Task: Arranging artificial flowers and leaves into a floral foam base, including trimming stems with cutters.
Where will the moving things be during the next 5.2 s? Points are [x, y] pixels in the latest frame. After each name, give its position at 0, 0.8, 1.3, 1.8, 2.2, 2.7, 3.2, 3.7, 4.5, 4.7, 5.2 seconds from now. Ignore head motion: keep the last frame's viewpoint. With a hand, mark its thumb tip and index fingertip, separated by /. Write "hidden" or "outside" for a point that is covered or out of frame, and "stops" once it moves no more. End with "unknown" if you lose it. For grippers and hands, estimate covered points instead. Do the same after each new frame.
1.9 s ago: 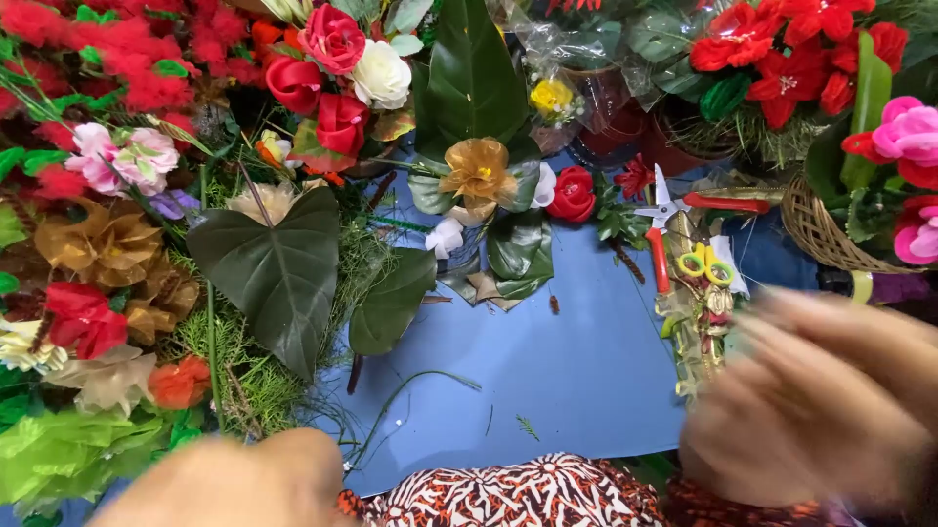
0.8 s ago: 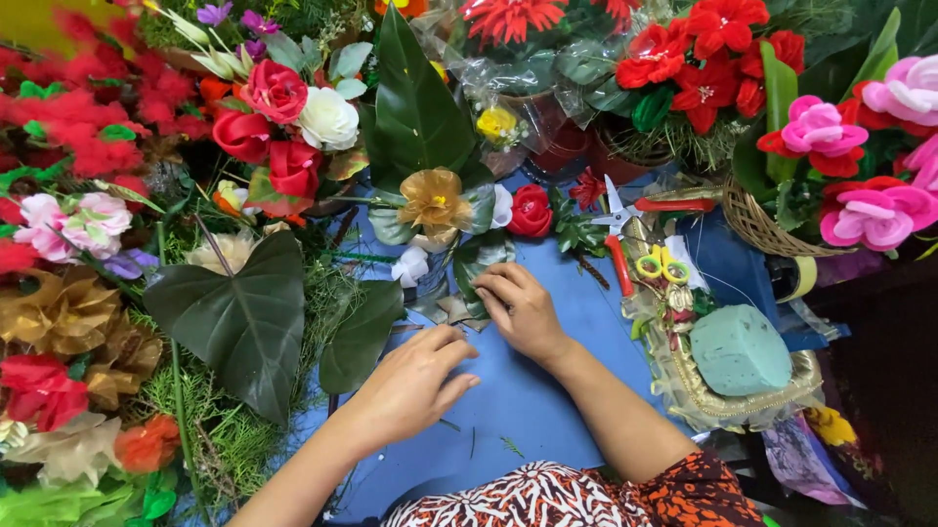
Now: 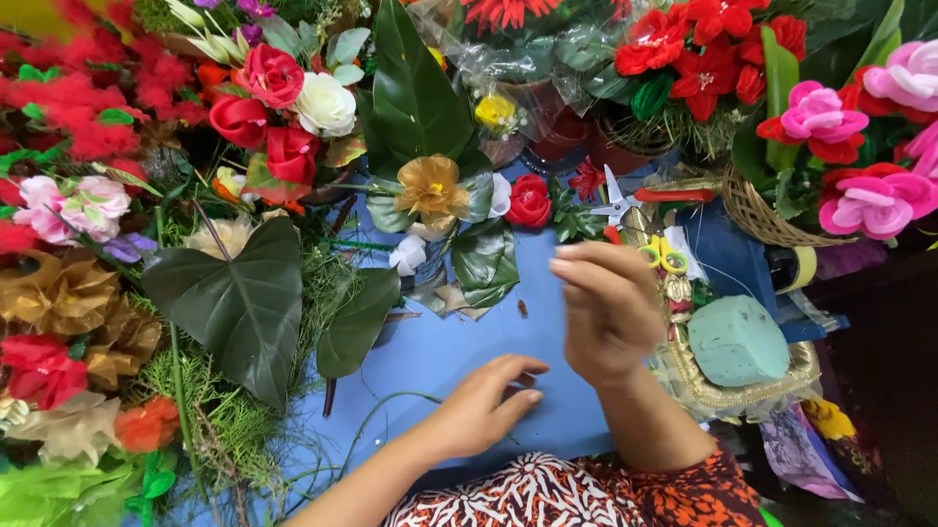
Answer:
small white flower with green pipe-cleaner stem: [407, 255] [407, 255] [407, 255] [407, 255] [407, 255] [407, 255] [407, 255] [404, 263] [603, 240] [580, 234] [584, 243]
left hand: [537, 395]/[548, 374] [645, 433]/[665, 464] [663, 508]/[621, 492] [639, 515]/[649, 488] [456, 319]/[449, 301] [438, 311]/[438, 270] [342, 247]/[348, 216] [370, 262]/[376, 253] [385, 221]/[362, 204] [383, 217]/[366, 196] [392, 219]/[375, 194]
right hand: [575, 284]/[564, 272] [895, 457]/[870, 400] [858, 339]/[842, 295] [470, 241]/[468, 237] [463, 260]/[462, 256] [472, 282]/[470, 267] [469, 259]/[462, 248] [415, 280]/[400, 256] [620, 230]/[606, 225] [591, 215]/[573, 202] [500, 217]/[507, 206]

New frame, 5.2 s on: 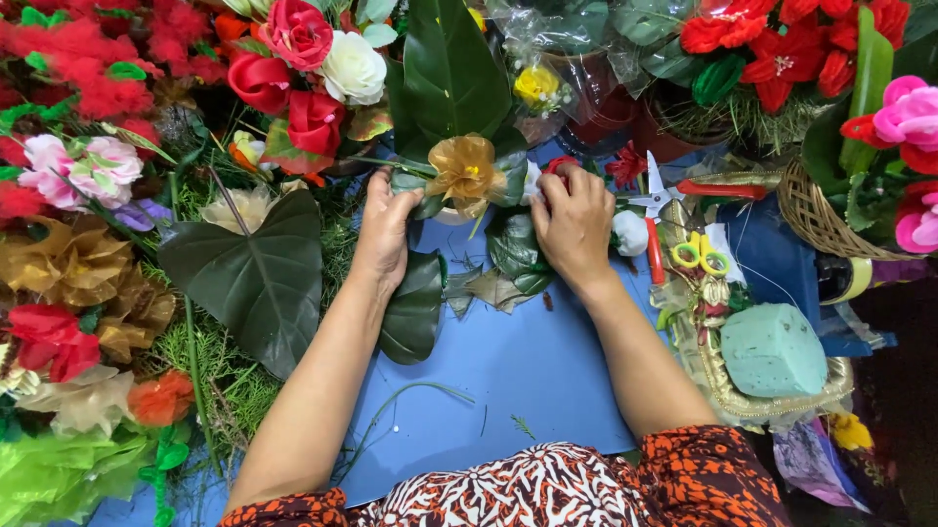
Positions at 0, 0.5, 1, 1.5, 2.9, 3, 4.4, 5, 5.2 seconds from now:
gold flower and leaf arrangement: [466, 173] [467, 174] [468, 174] [469, 179] [466, 183] [464, 184] [466, 200] stops
left hand: [420, 193]/[403, 165] [388, 169]/[386, 162] [396, 164]/[398, 154] [399, 173]/[411, 168] [399, 160]/[413, 153] [398, 157]/[411, 150] [422, 165]/[429, 162] stops
right hand: [534, 198]/[543, 186] [533, 205]/[532, 206] [503, 219]/[549, 164] [467, 228]/[524, 146] [477, 215]/[496, 160] [482, 211]/[489, 181] [495, 194]/[484, 187] stops

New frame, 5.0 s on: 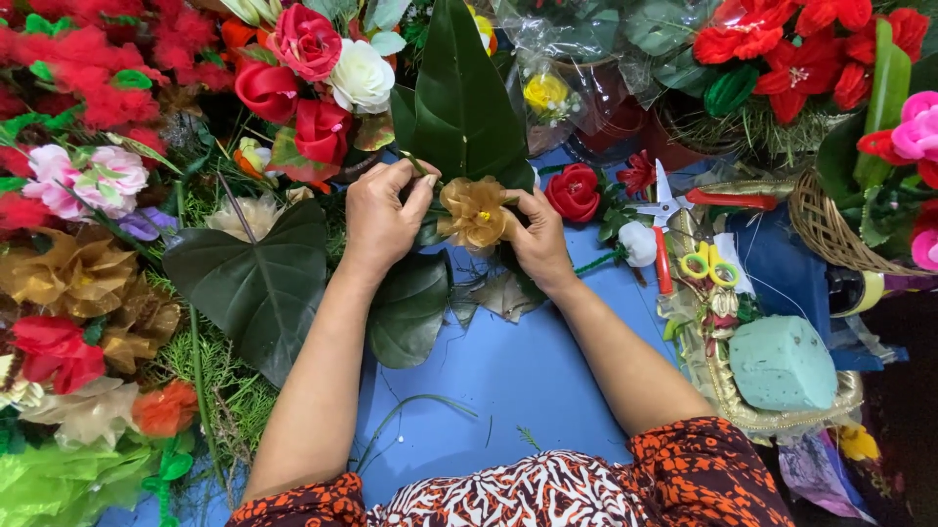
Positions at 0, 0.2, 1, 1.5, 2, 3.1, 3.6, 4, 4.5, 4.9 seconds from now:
left hand: [430, 176]/[437, 174] [430, 179]/[437, 174] [429, 179]/[438, 173] [433, 179]/[443, 174] [437, 179]/[447, 175] [440, 183]/[448, 182] [436, 188]/[424, 160] [423, 173]/[422, 165] [405, 180]/[402, 175] [428, 363]/[421, 285]
right hand: [497, 208]/[491, 195] [497, 208]/[491, 196] [493, 210]/[491, 196] [496, 209]/[493, 197] [496, 210]/[493, 198] [494, 211]/[492, 200] [498, 211]/[496, 200] [497, 210]/[498, 199] [524, 202]/[519, 190] [574, 210]/[566, 207]

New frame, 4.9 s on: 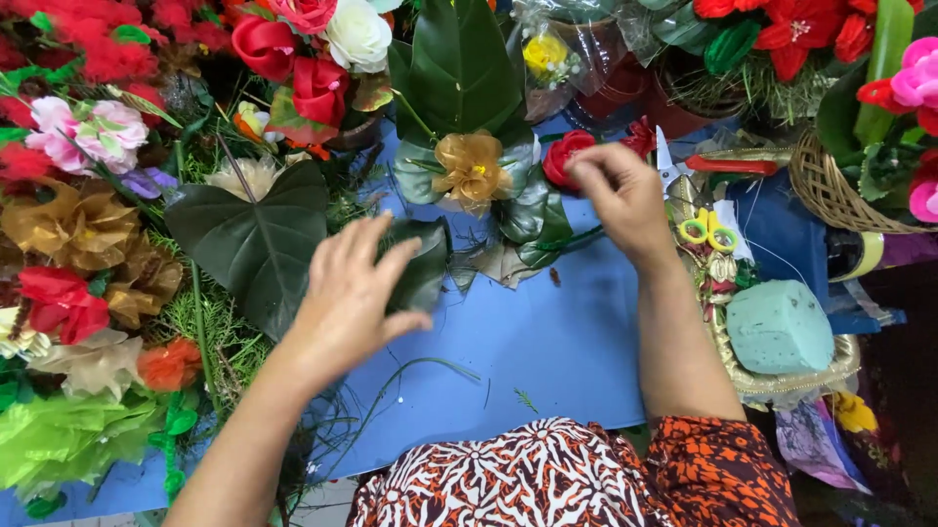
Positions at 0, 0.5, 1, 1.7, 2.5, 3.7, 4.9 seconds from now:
dark green leaf with purple underside: [416, 266] [370, 251] [229, 241] [455, 338] [586, 342] [543, 284] [543, 284]
large dark green heart-shaped leaf: [255, 242] [255, 242] [255, 242] [255, 242] [310, 287] [495, 327] [507, 314]
long green branching stem: [198, 310] [198, 310] [198, 310] [198, 310] [198, 310] [198, 310] [166, 276]
left hand: [424, 323]/[417, 245] [339, 277]/[341, 262] [235, 288]/[222, 262] [373, 318]/[330, 274] [304, 341]/[291, 323] [381, 297]/[387, 266] [194, 298]/[171, 282]
right hand: [570, 170]/[562, 167] [537, 252]/[530, 228] [536, 274]/[532, 220] [506, 322]/[479, 277] [637, 268]/[629, 295] [527, 316]/[514, 281] [568, 350]/[550, 278]

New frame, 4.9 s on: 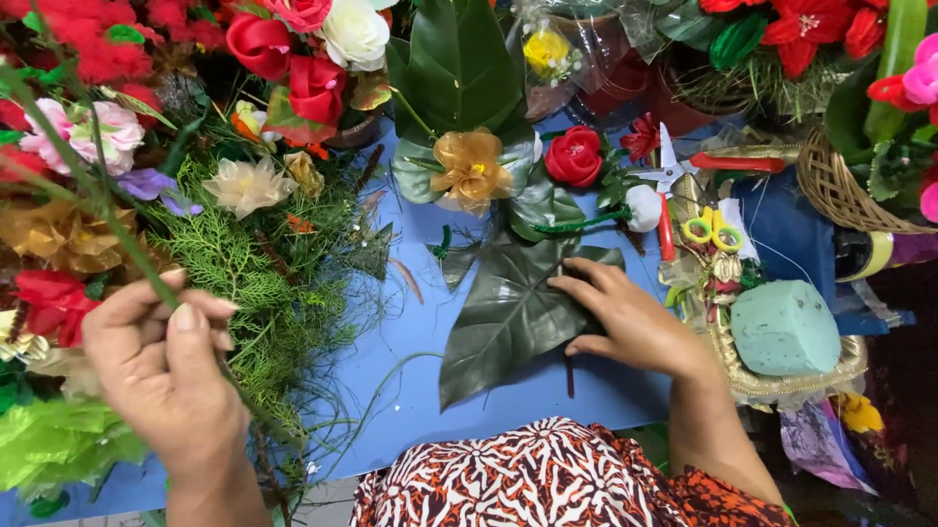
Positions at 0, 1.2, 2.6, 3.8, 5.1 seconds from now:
large dark green heart-shaped leaf: [506, 315] [434, 291] stops
long green branching stem: [155, 281] [322, 178] [327, 176] [422, 219] [413, 158]
red-handled pruning shears: [670, 174] [669, 171] [678, 174] [477, 262] [460, 195]
left hand: [186, 303]/[162, 287] [339, 206]/[337, 189] [344, 214]/[344, 198] [475, 300]/[457, 240] [458, 175]/[464, 159]
right hand: [568, 350]/[551, 277] [709, 165]/[711, 162] [731, 187]/[724, 173] [503, 267]/[493, 256] [512, 283]/[552, 169]

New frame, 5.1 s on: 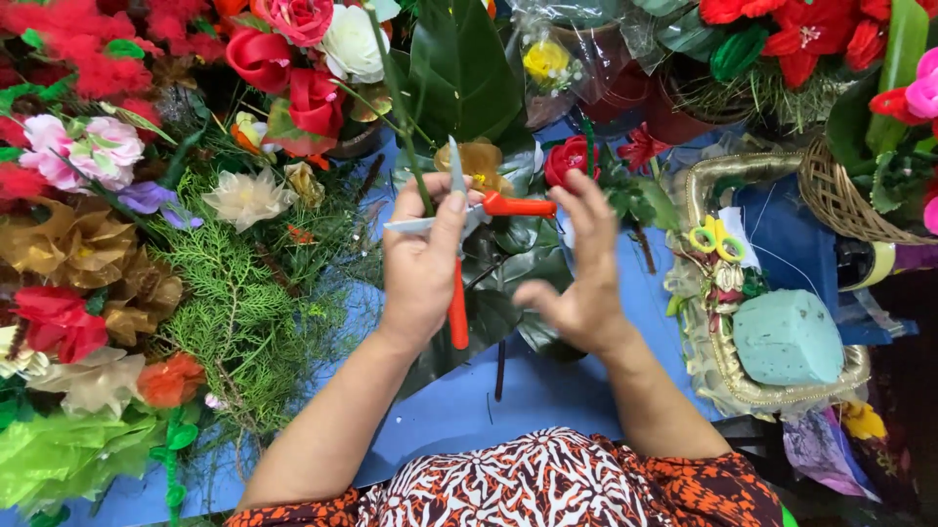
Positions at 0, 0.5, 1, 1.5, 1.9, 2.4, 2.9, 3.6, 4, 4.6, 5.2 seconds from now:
long green branching stem: [421, 186] [474, 213] [406, 195] [303, 184] [254, 188] [266, 190] stops
red-handled pruning shears: [466, 217] [506, 229] [564, 239] [509, 281] [514, 275] [492, 286] [487, 283] stops
left hand: [464, 195]/[470, 179] [514, 249]/[506, 231] [417, 211]/[452, 198] [285, 167]/[307, 135] [200, 171]/[206, 123] [229, 179]/[250, 137] [224, 191]/[272, 145] [214, 190]/[273, 162] [227, 189]/[289, 165] stops
right hand: [518, 303]/[558, 188] [470, 333]/[521, 217] [533, 295]/[535, 232] [522, 317]/[506, 277] [529, 318]/[515, 285] [506, 327]/[496, 302] [503, 324]/[491, 303] stops

